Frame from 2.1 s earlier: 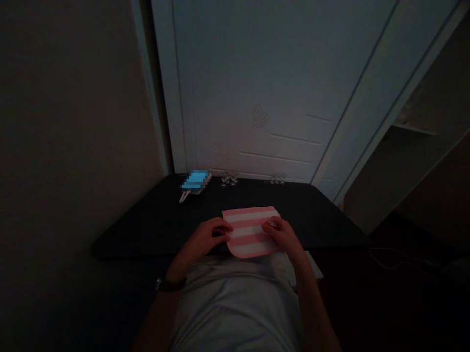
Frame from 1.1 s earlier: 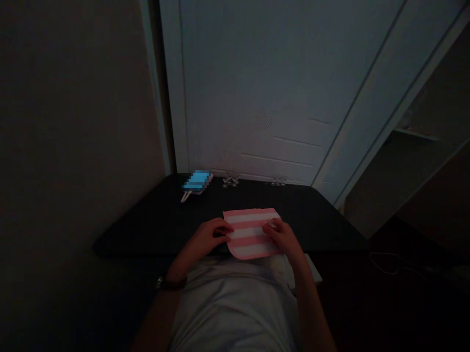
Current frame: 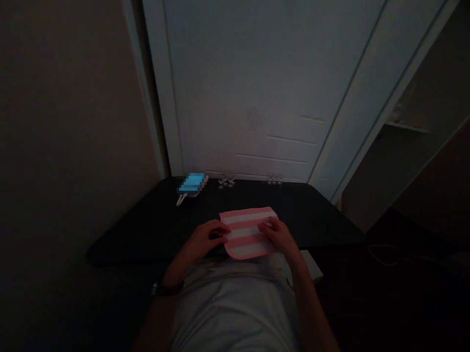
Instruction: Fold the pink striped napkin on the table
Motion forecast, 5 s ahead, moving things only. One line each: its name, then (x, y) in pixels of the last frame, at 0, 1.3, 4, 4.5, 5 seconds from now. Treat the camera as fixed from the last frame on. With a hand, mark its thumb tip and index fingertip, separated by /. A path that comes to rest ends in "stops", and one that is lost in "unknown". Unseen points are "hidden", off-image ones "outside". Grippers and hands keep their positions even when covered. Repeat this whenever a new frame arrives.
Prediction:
small clear stemmed glass: (268, 224) (268, 223) (257, 220) (245, 216) (247, 216)
right hand: (261, 225)/(264, 230) (262, 224)/(262, 226) (252, 217)/(253, 225) (244, 212)/(241, 220) (246, 214)/(243, 221)

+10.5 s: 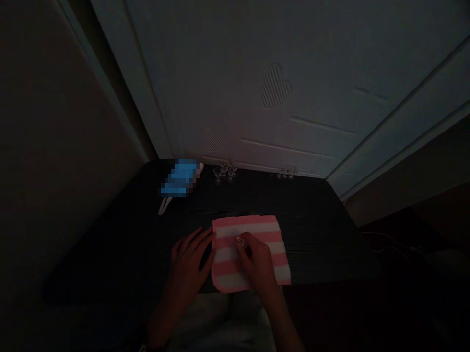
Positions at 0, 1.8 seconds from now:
small clear stemmed glass: (241, 242) (298, 265)
left hand: (213, 251)/(216, 235) (238, 260)/(247, 248)
right hand: (242, 242)/(237, 247) (307, 278)/(299, 261)

